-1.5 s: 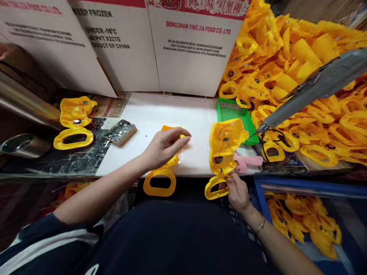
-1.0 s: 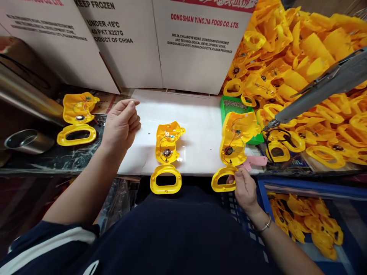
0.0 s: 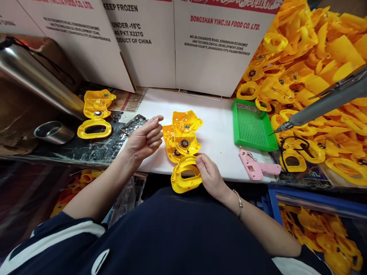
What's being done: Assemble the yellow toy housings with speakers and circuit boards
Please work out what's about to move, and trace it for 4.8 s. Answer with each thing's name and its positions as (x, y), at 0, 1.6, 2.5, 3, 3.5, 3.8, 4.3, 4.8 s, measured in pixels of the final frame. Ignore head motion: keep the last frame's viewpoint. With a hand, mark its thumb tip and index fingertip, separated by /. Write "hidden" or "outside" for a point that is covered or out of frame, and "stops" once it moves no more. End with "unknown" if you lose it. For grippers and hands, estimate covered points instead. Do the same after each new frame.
yellow toy housing with loop handle: (186, 148) (207, 137) (205, 136) (205, 136) (204, 140) (206, 141) (203, 138) (212, 134)
yellow toy housing with loop handle: (174, 152) (174, 152) (174, 152) (174, 152) (174, 152) (174, 152) (184, 153) (193, 149)
right hand: (197, 158)/(195, 165) (210, 158)/(207, 157) (209, 156)/(206, 156) (209, 155)/(206, 156) (210, 157)/(208, 163) (212, 158)/(209, 165) (209, 160)/(205, 161) (219, 152)/(213, 159)

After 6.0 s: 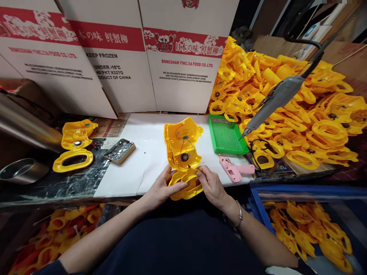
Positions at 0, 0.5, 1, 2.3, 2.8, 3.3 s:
yellow toy housing with loop handle: (185, 156) (207, 161) outside hidden hidden hidden
yellow toy housing with loop handle: (175, 162) (200, 172) (354, 146) hidden hidden hidden
left hand: (187, 183)/(185, 164) (202, 190)/(202, 168) (199, 165)/(199, 162) unknown
right hand: (197, 171)/(194, 174) (221, 190)/(218, 178) (347, 168)/(359, 165) unknown

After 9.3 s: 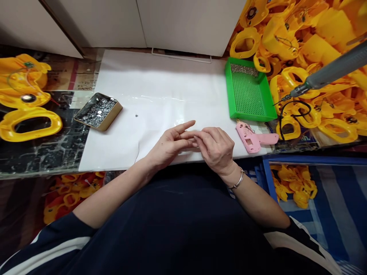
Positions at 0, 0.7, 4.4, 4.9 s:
left hand: (195, 144)/(196, 121) (191, 144)/(194, 121) (240, 180)/(238, 178) (238, 177)/(237, 178)
right hand: (197, 136)/(195, 134) (212, 131)/(209, 136) unknown

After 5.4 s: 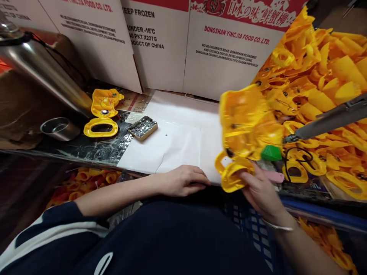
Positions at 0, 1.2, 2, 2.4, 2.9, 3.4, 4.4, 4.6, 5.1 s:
yellow toy housing with loose wires: (255, 144) (223, 154) (217, 159) (213, 167) (216, 168) stops
yellow toy housing with loose wires: (235, 130) (186, 145) (191, 148) stops
small round black speaker: hidden (217, 156) (216, 156) (216, 157) (218, 152) (214, 163) stops
left hand: (205, 188)/(212, 187) (176, 156)/(183, 144) (214, 159)/(212, 149) (217, 151)/(213, 155) (218, 147)/(215, 149) (216, 151)/(211, 152) (211, 153)/(206, 154) (212, 154)/(206, 155) (213, 157)/(207, 156)
right hand: (227, 164)/(224, 156) (234, 169)/(230, 171) (225, 153)/(227, 159) (233, 140)/(226, 146) (221, 154)/(219, 149) (219, 169)/(215, 167) (215, 161)/(215, 163) stops

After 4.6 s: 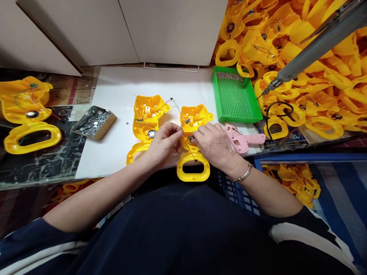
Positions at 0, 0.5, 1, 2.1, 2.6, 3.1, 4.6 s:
left hand: (186, 131)/(181, 133) (188, 133)/(182, 135) (191, 139)/(180, 117) (190, 135)/(179, 113) (186, 133)/(185, 113) (195, 113)/(196, 115) (153, 125)/(151, 127)
right hand: (194, 136)/(196, 139) (195, 136)/(196, 140) (194, 137)/(196, 139) (196, 130)/(193, 130) (202, 120)/(205, 130) (207, 109)/(205, 114) (219, 103)/(215, 106)

